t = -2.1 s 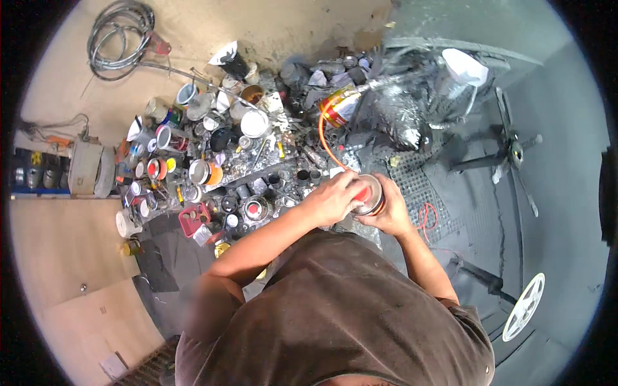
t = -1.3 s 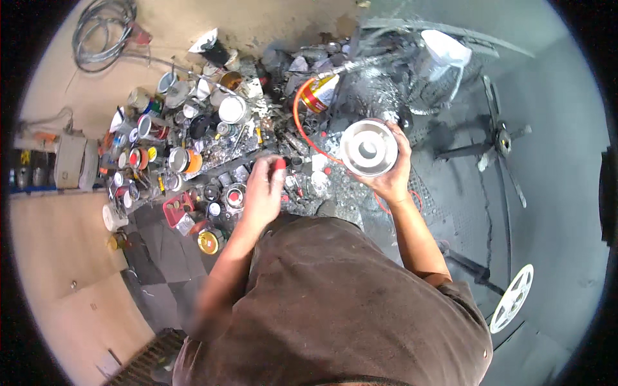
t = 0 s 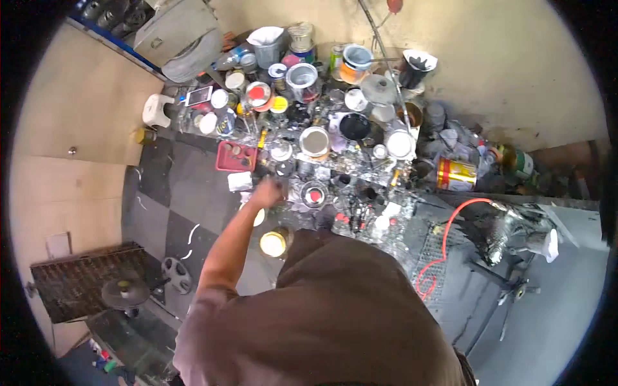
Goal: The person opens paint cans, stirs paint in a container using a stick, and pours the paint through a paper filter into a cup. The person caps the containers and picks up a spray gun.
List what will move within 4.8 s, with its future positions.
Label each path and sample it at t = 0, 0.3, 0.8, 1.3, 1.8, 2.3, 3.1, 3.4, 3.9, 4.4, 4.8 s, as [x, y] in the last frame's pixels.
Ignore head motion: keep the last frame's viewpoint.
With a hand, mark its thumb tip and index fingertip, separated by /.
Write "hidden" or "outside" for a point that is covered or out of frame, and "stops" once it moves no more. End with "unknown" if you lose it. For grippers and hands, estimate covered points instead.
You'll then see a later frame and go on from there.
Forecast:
metal can with red spout: [259, 96] [248, 98] [251, 97] [389, 225] [383, 238] [384, 245] [379, 236] [379, 239] [392, 233] [392, 208] [374, 236]
red cap of red-spout can: [257, 93] [247, 96] [249, 98] [385, 223] [382, 236] [382, 237] [377, 239] [377, 232] [362, 217] hidden hidden
left hand: [281, 200]/[280, 198] [261, 104]/[236, 87] [265, 105]/[233, 92] [373, 241]/[387, 206] [366, 247]/[381, 227] [375, 244]/[377, 227] [356, 243]/[380, 233] [367, 238]/[373, 220] [362, 190]/[368, 207] [386, 204]/[379, 195] [371, 227]/[367, 217]
right hand: [383, 267]/[389, 265] [405, 266]/[401, 263] [393, 294]/[400, 288] [370, 252]/[394, 200] [367, 265]/[378, 216] [365, 266]/[379, 228] [364, 262]/[378, 213] [364, 263]/[378, 217] [369, 259]/[401, 209] [383, 227]/[397, 216] [375, 249]/[381, 249]

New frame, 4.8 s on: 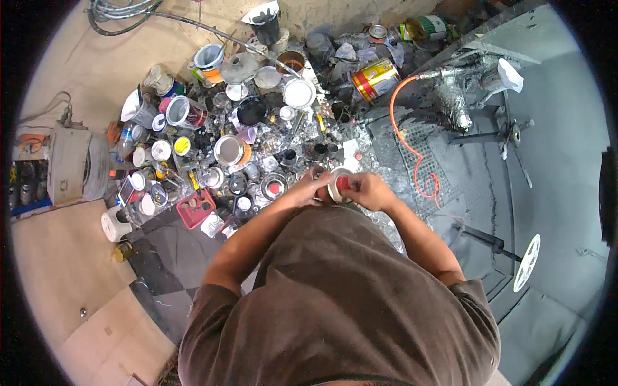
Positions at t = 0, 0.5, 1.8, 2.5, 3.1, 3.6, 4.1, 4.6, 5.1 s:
metal can with red spout: [334, 185] [339, 192] [333, 196] [336, 190] [356, 186] [442, 179] [531, 117] [535, 85] [537, 84]
red cap of red-spout can: hidden hidden hidden hidden hidden hidden [378, 185] [377, 186] [366, 180]
left hand: [331, 177]/[325, 170] [332, 187]/[339, 181] [330, 180]/[339, 187] [330, 166]/[334, 177] [347, 158]/[353, 173] [412, 149]/[418, 153] [366, 191]/[368, 183] [366, 193]/[362, 182] [356, 184]/[352, 176]
right hand: [345, 196]/[352, 191] [338, 207]/[339, 201] [341, 213]/[338, 201] [380, 227]/[376, 225] [393, 274]/[396, 279] [412, 194]/[439, 163] [517, 122]/[543, 116] [526, 93]/[546, 80] [530, 91]/[548, 77]

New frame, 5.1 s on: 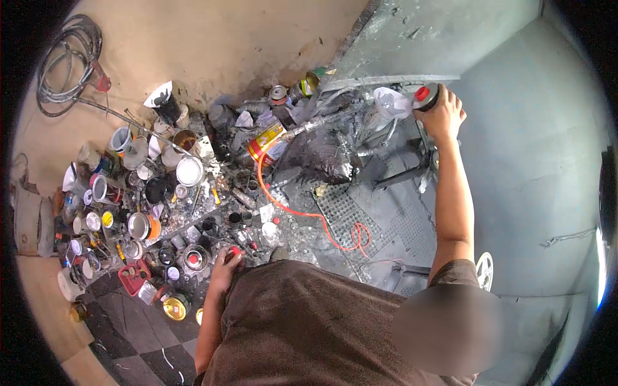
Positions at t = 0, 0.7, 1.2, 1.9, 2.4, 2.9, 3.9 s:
metal can with red spout: [427, 97] [233, 219] [161, 258] [126, 233] [135, 226] stops
red cap of red-spout can: [235, 253] [179, 248] [147, 265] [121, 236] [129, 226] stops
paint spray gun: [353, 113] [353, 113] [353, 113] [353, 113] [353, 113] [354, 117] [378, 178]
white paper filter: [391, 102] [391, 102] [391, 102] [391, 102] [391, 102] [391, 102] [415, 163]
orange air hose: [295, 213] [295, 213] [295, 213] [295, 213] [295, 213] [295, 213] [329, 267]
left hand: [239, 255]/[238, 248] [210, 249]/[202, 223] [178, 266]/[166, 247] [146, 233]/[125, 222] [150, 232]/[125, 218] [182, 290]/[174, 286] [233, 257]/[229, 244]
right hand: [420, 109]/[440, 83] [246, 240]/[245, 198] [185, 271]/[166, 233] [227, 258]/[223, 232] [276, 238]/[284, 216] [347, 111]/[355, 123] [361, 169]/[362, 165]

